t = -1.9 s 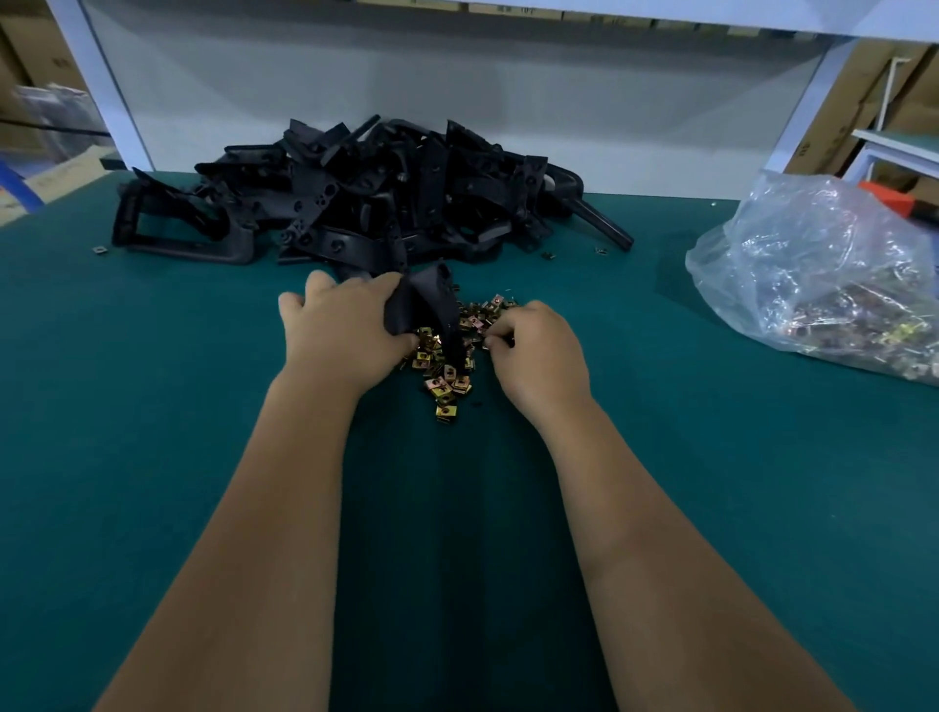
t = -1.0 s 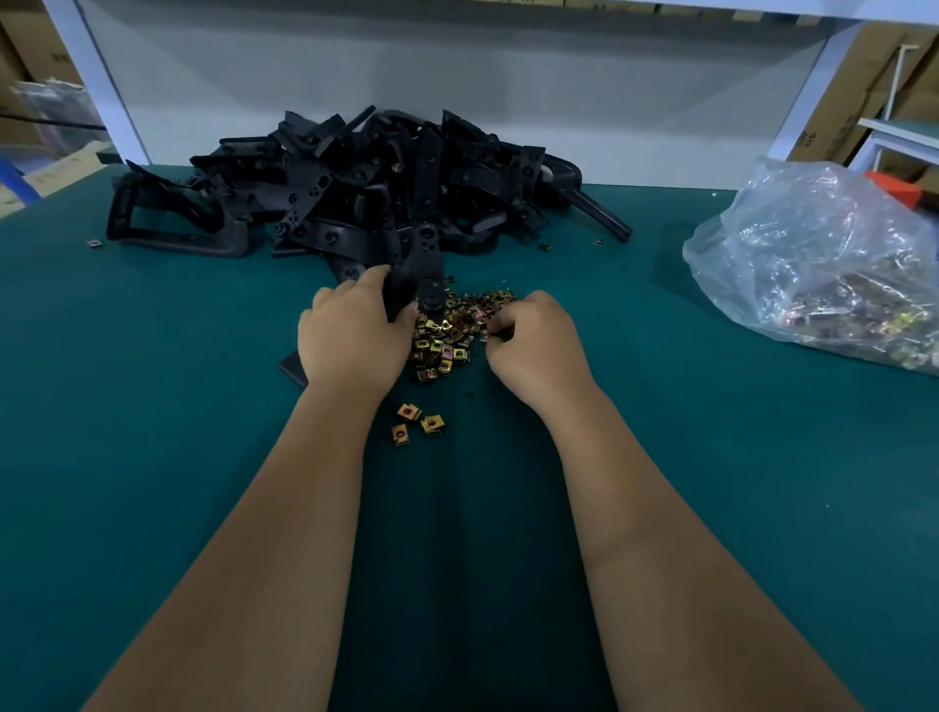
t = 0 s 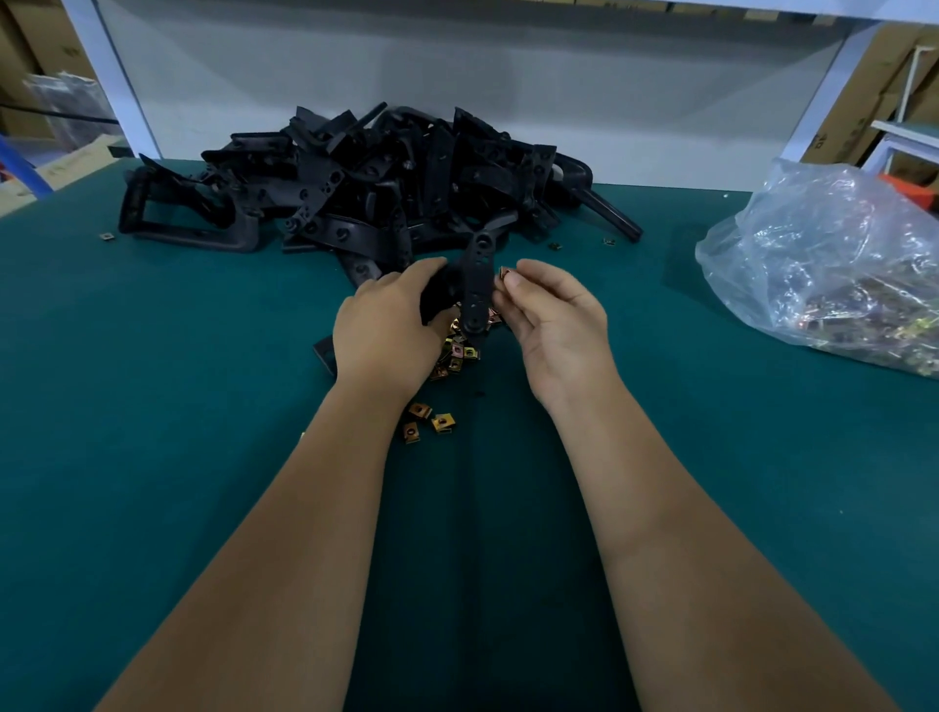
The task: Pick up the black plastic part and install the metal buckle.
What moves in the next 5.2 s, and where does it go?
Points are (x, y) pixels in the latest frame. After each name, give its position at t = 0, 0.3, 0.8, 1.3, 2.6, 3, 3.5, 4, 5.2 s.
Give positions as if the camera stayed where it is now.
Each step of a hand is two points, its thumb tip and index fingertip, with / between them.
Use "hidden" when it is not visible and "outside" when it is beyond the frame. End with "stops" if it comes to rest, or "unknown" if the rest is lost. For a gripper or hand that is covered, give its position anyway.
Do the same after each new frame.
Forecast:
black angled plastic part: (445, 286) (447, 287) (453, 288) (458, 294) (414, 266) (403, 261) (413, 267) (417, 268) (424, 275)
small brass metal buckle: (503, 273) (508, 272) (508, 275) hidden (451, 240) (436, 226) (451, 240) (457, 249) (460, 255)
small brass metal buckle: hidden hidden hidden hidden (496, 292) (480, 300) (467, 299) (465, 296) (452, 299)
left hand: (451, 307)/(437, 254) (452, 304)/(443, 250) (454, 303)/(447, 249) (461, 312)/(454, 259) (416, 285)/(401, 234) (407, 279)/(387, 233) (419, 285)/(397, 237) (420, 287)/(402, 240) (428, 293)/(408, 244)
right hand: (501, 285)/(511, 271) (501, 284)/(517, 272) (505, 282)/(521, 275) (490, 286)/(510, 276) (491, 303)/(490, 278) (481, 290)/(482, 289) (471, 299)/(475, 298) (467, 298)/(478, 300) (452, 305)/(460, 307)

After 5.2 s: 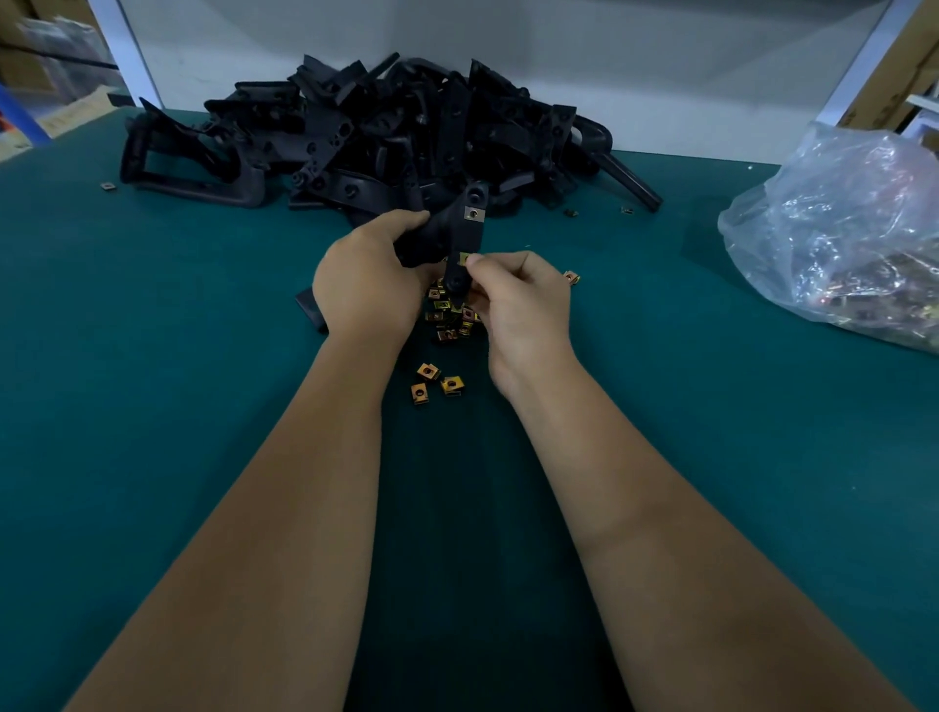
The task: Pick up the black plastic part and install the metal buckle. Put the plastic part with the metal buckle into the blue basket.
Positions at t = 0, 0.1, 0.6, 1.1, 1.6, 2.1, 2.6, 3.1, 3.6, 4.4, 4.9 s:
black angled plastic part: (436, 235) (434, 233) (444, 200) (452, 168) (765, 160) outside hidden hidden hidden hidden hidden
black angled plastic part: (364, 192) (364, 192) (364, 192) (364, 192) (364, 192) (364, 192) (364, 192) (364, 192) (364, 192) (364, 192) (342, 164)
small brass metal buckle: (474, 214) (472, 211) (494, 183) (508, 146) (859, 118) outside hidden hidden hidden hidden hidden
small brass metal buckle: (465, 260) (459, 257) (494, 241) (520, 203) (865, 195) hidden hidden hidden hidden hidden hidden
left hand: (440, 253)/(420, 201) (437, 253)/(420, 202) (452, 225)/(428, 175) (456, 227)/(430, 242) (720, 235)/(717, 272) outside outside (708, 308)/(739, 344) (318, 221)/(287, 205) (367, 222)/(379, 180) (345, 188)/(345, 173)
right hand: (464, 266)/(473, 268) (460, 265)/(465, 267) (460, 231)/(472, 270) (505, 238)/(536, 222) (703, 298)/(676, 328) outside outside (682, 350)/(735, 268) (347, 412)/(406, 299) (429, 284)/(426, 259) (427, 285)/(428, 258)

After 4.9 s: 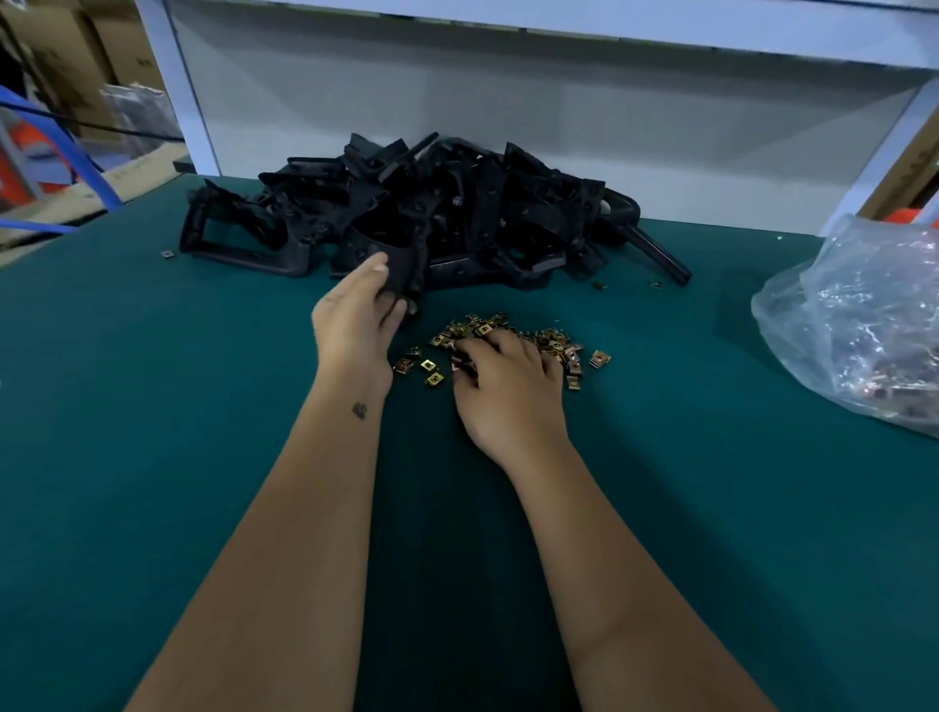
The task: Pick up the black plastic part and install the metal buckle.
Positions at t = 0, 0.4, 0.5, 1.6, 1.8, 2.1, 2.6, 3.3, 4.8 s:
black angled plastic part: (384, 250) (412, 252) (411, 288) (391, 295) (416, 298) (420, 302) (418, 301) (421, 307) (441, 306)
left hand: (385, 270)/(386, 256) (442, 327)/(445, 287) (442, 324)/(450, 308) (424, 291)/(427, 282) (453, 297)/(446, 291) (470, 296)/(458, 301) (468, 293)/(476, 297) (504, 319)/(501, 312) (497, 295)/(524, 319)
right hand: (459, 364)/(460, 334) (510, 315)/(522, 281) (513, 312)/(514, 289) (547, 334)/(532, 320) (501, 360)/(510, 336) (519, 336)/(514, 339) (532, 327)/(542, 309) (522, 325)/(523, 306) (531, 313)/(518, 321)

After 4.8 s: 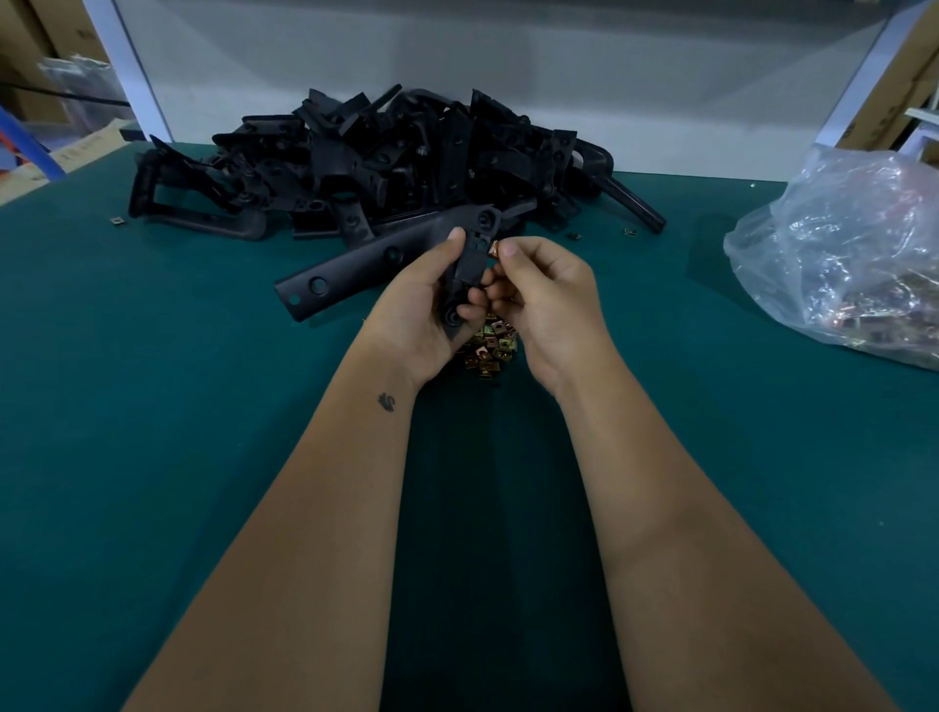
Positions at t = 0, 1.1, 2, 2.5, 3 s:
black angled plastic part: (406, 250) (415, 240) (377, 252) (403, 242) (417, 233)
small brass metal buckle: (494, 250) hidden (445, 230) (471, 210) (487, 205)
small brass metal buckle: hidden hidden (510, 272) (518, 242) (493, 263)
left hand: (464, 236)/(494, 260) (477, 234)/(502, 258) (434, 254)/(449, 254) (463, 257)/(464, 257) (469, 255)/(472, 253)
right hand: (501, 255)/(488, 262) (496, 238)/(487, 256) (511, 276)/(508, 277) (514, 256)/(515, 251) (496, 272)/(497, 272)

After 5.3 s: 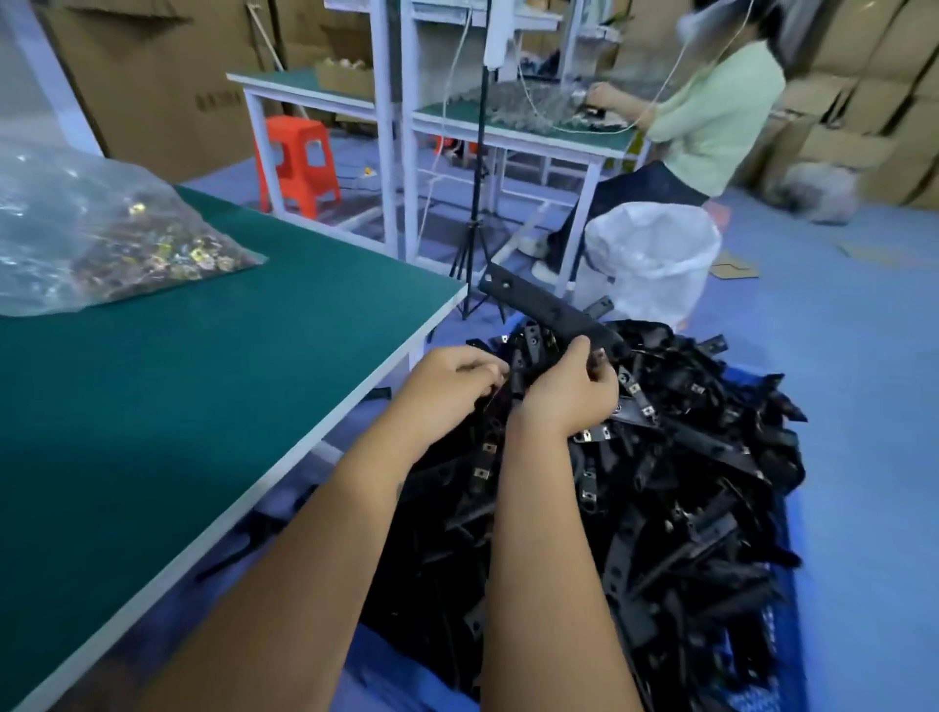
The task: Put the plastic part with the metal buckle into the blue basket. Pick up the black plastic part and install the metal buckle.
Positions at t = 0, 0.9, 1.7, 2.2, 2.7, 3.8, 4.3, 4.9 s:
left hand: (491, 366)/(512, 371) outside outside outside outside outside outside outside

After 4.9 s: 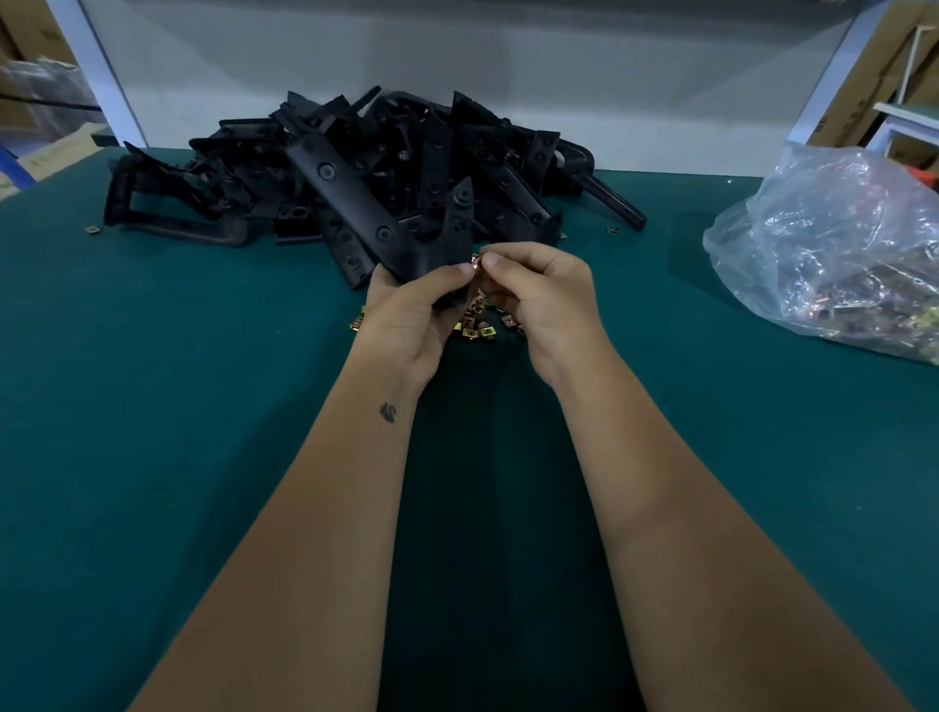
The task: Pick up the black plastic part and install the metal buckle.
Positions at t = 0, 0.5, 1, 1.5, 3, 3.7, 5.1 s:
black angled plastic part: (383, 232) (347, 231) (371, 209) (343, 233) (373, 194) (372, 197) (376, 207)
small brass metal buckle: (477, 261) (461, 269) (471, 265) (453, 263) (479, 248) (472, 256) (473, 259)
left hand: (473, 271)/(438, 241) (448, 265)/(406, 246) (466, 267)/(417, 236) (450, 264)/(401, 249) (473, 262)/(447, 218) (478, 276)/(446, 226) (433, 234)/(450, 225)
right hand: (481, 265)/(478, 256) (466, 278)/(464, 269) (473, 272)/(469, 263) (457, 271)/(456, 261) (481, 259)/(479, 256) (475, 261)/(479, 261) (471, 266)/(462, 261)

